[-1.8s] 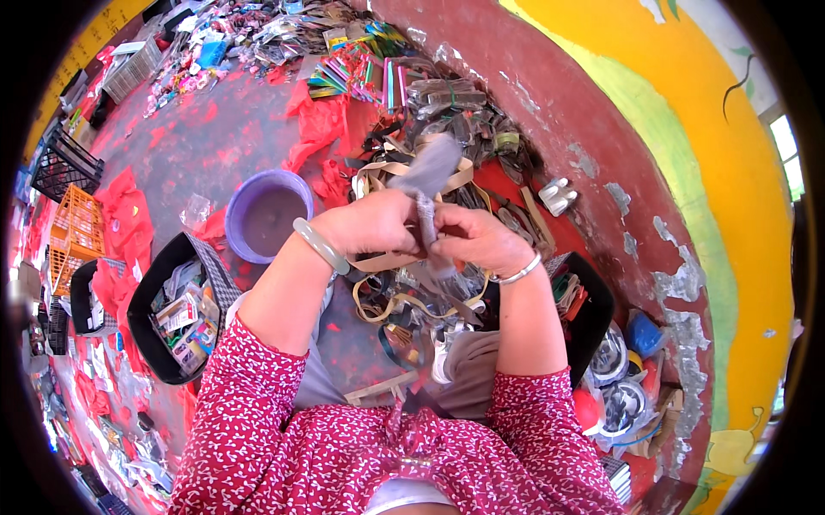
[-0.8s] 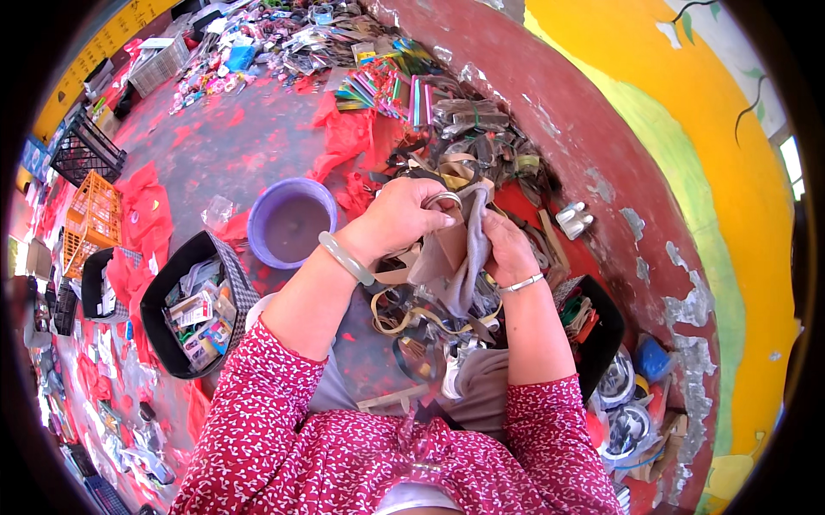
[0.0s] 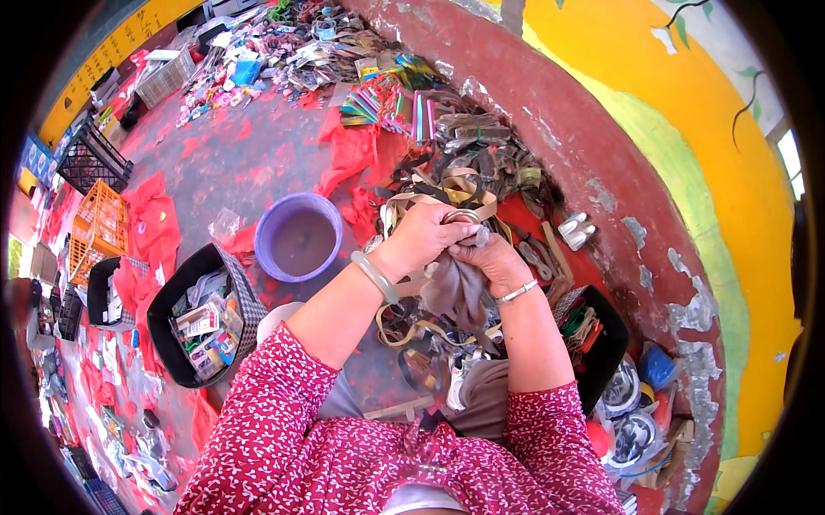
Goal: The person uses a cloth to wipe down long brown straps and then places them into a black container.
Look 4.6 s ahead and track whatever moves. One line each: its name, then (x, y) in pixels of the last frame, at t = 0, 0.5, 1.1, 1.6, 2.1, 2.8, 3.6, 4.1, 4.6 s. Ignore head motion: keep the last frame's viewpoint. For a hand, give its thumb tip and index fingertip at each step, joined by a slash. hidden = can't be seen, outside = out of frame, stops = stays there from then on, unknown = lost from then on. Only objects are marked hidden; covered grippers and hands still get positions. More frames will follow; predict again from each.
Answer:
grey wiping cloth: (455, 281) (455, 286) (457, 300) (485, 324) (510, 331) (461, 254) (432, 277) (441, 303) (463, 367)
long brown strap with metal rings: (454, 232) (455, 225) (443, 225) (409, 224) (417, 222) (423, 281) (436, 206) (438, 217) (444, 260)
left hand: (465, 229)/(473, 225) (460, 204)/(464, 211) (439, 181)/(439, 193) (349, 137)/(352, 144) (312, 138)/(319, 142) (468, 203)/(480, 228) (434, 179)/(455, 193) (436, 167)/(456, 180) (432, 163)/(448, 173)
right hand: (453, 247)/(451, 233) (452, 246)/(444, 231) (445, 262)/(439, 253) (465, 301)/(465, 298) (507, 310)/(505, 301) (477, 217)/(470, 214) (432, 233)/(427, 227) (436, 271)/(434, 265) (452, 368)/(445, 358)

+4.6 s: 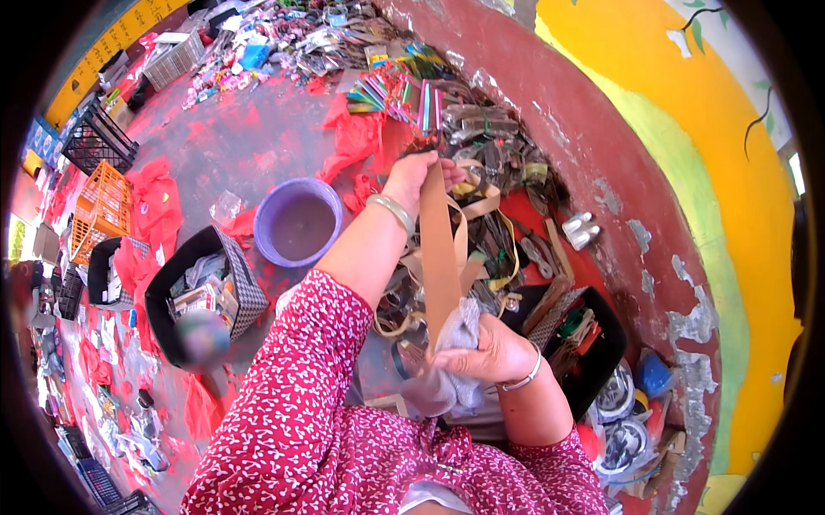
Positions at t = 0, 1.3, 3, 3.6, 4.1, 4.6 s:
grey wiping cloth: (449, 363) (461, 270) (452, 309) (451, 276) (440, 332) (442, 359)
long brown strap with metal rings: (438, 251) (458, 214) (462, 214) (458, 199) (425, 215) (408, 231)
left hand: (433, 152)/(450, 162) (480, 184)/(496, 194) (411, 146)/(451, 171) (460, 165)/(477, 178) (410, 139)/(427, 146) (371, 132)/(388, 134)
right hand: (436, 363)/(431, 352) (466, 222)/(458, 213) (466, 256)/(458, 261) (454, 225)/(447, 226) (434, 278)/(431, 279) (431, 313)/(426, 311)

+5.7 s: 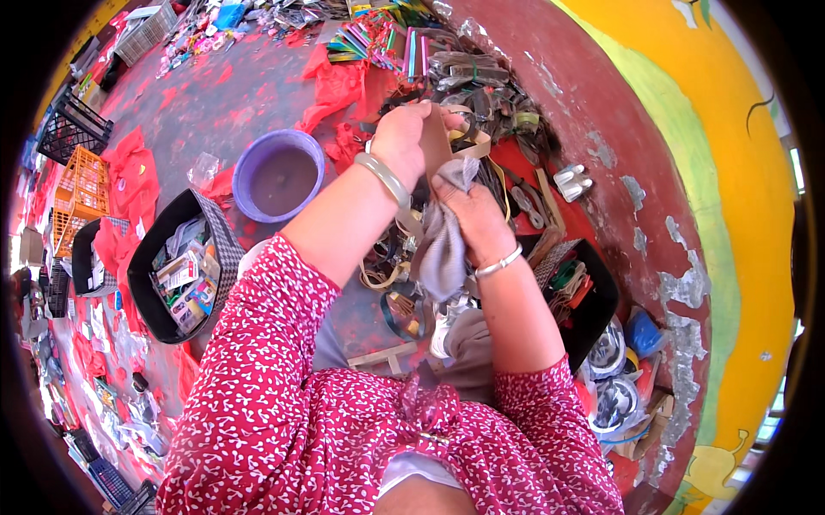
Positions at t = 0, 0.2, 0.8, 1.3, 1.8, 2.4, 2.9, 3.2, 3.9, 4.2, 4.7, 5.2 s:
grey wiping cloth: (443, 234) (442, 243) (537, 159) (478, 169) (498, 168) (466, 215) (511, 170) (498, 162) (480, 191) (466, 201) (443, 217) (450, 214)
long brown strap with metal rings: (436, 142) (438, 144) (421, 137) (389, 163) (467, 182) (505, 156) (459, 149) (462, 158) (442, 210) (417, 216) (398, 210) (403, 220)
left hand: (437, 110)/(453, 117) (429, 105)/(446, 111) (379, 76)/(442, 88) (455, 135)/(492, 148) (488, 199)/(486, 154) (491, 179)/(485, 141) (469, 131)/(460, 133) (470, 140)/(465, 144) (479, 154)/(477, 158) (468, 163)/(466, 166) (467, 173)/(462, 176) (468, 147)/(465, 158)
right hand: (437, 178)/(434, 181) (439, 184)/(434, 192) (579, 161)/(552, 140) (461, 160)/(466, 144) (531, 154)/(500, 143) (495, 160)/(469, 155) (537, 147)/(531, 154) (547, 156)/(506, 137) (489, 169)/(478, 146) (477, 178)/(464, 165) (452, 184)/(445, 181) (456, 183)/(448, 174)

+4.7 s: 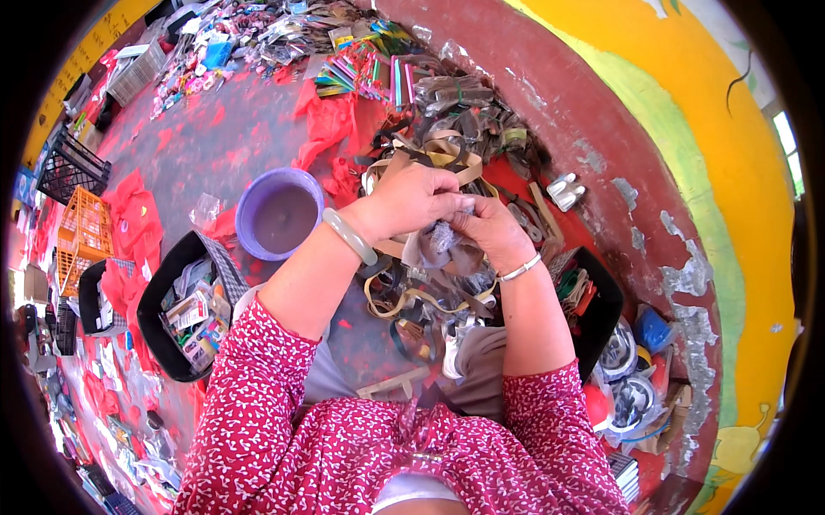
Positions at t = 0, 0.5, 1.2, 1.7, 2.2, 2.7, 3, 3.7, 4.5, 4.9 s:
grey wiping cloth: (442, 245) (449, 242) (447, 231) (448, 254) (453, 248) (457, 261) (469, 289) (453, 220) (434, 260) (444, 313)
long brown strap with metal rings: (400, 242) (405, 252) (412, 257) (403, 254) (410, 257) (441, 189) (408, 183) (430, 252) (416, 183) (419, 206)
left hand: (461, 201)/(456, 204) (460, 177)/(458, 187) (466, 179)/(458, 188) (463, 208)/(451, 208) (467, 186)/(451, 189) (438, 140)/(424, 150) (362, 95)/(357, 110) (463, 165)/(480, 186) (412, 114)/(430, 138) (400, 107)/(416, 128)
right hand: (448, 213)/(441, 210) (452, 213)/(443, 205) (465, 204)/(449, 197) (447, 219)/(442, 213) (457, 212)/(448, 206) (453, 236)/(442, 231) (468, 269)/(461, 266) (459, 192)/(451, 184) (433, 229)/(420, 228) (446, 286)/(434, 282)

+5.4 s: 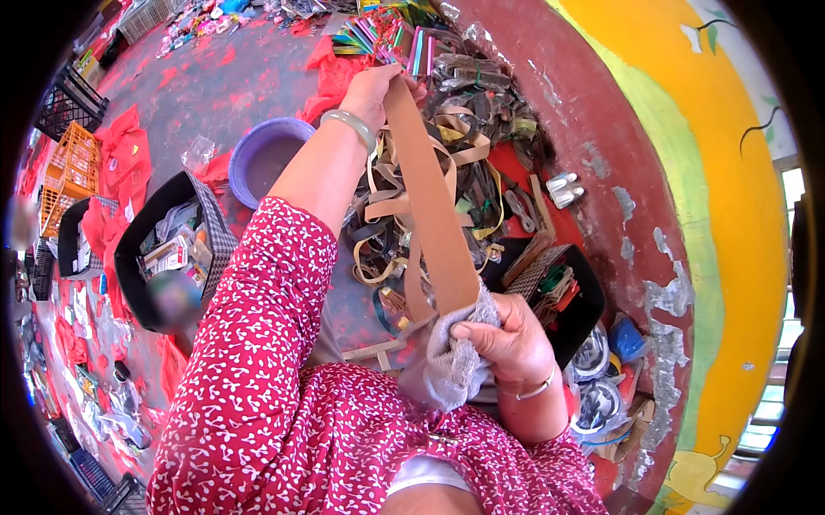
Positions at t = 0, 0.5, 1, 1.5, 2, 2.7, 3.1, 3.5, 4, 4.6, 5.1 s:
grey wiping cloth: (451, 357) (485, 186) (487, 217) (438, 206) (394, 321) (469, 190) (466, 191) (443, 226) (412, 315) (485, 208) (479, 202)
long brown strap with metal rings: (429, 200) (446, 180) (507, 173) (444, 130) (392, 177) (491, 158) (489, 141) (457, 147) (418, 179) (478, 144) (456, 240)
left hand: (403, 65)/(419, 82) (476, 116)/(484, 158) (526, 151)/(533, 176) (451, 80)/(463, 97) (405, 70)/(414, 79) (498, 141)/(507, 171) (493, 121)/(500, 143) (463, 97)/(475, 117) (426, 78)/(437, 92) (470, 124)/(480, 167) (509, 156)/(516, 175)
right hand: (464, 328)/(446, 323) (517, 162)/(506, 151) (502, 186)/(493, 177) (446, 178)/(434, 174) (396, 298)/(394, 294) (482, 168)/(474, 161) (476, 167)/(465, 162) (450, 194)/(438, 191) (411, 287)/(397, 286) (514, 183)/(504, 174) (492, 174)/(486, 167)

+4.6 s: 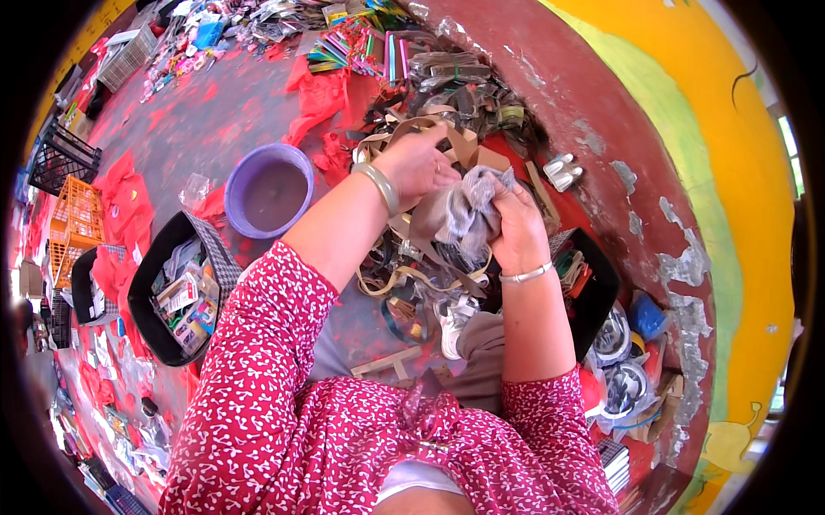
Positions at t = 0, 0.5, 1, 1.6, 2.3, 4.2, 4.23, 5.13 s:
grey wiping cloth: (464, 210) (460, 204) (442, 209) (413, 245) (453, 219) (481, 203) (482, 203) (455, 245)
long brown strap with metal rings: (451, 144) (442, 247) (448, 148) (406, 155) (450, 157) (409, 138) (412, 136) (480, 139)
left hand: (443, 125)/(462, 166) (483, 151)/(496, 169) (454, 120)/(467, 135) (395, 85)/(409, 93) (457, 125)/(479, 140) (419, 85)/(447, 99) (421, 85)/(449, 99) (477, 146)/(485, 162)
right hand: (490, 179)/(479, 171) (469, 173)/(462, 167) (445, 179)/(435, 176) (416, 223)/(403, 213) (457, 184)/(446, 183) (476, 199)/(491, 202) (474, 202)/(490, 204) (508, 151)/(490, 153)

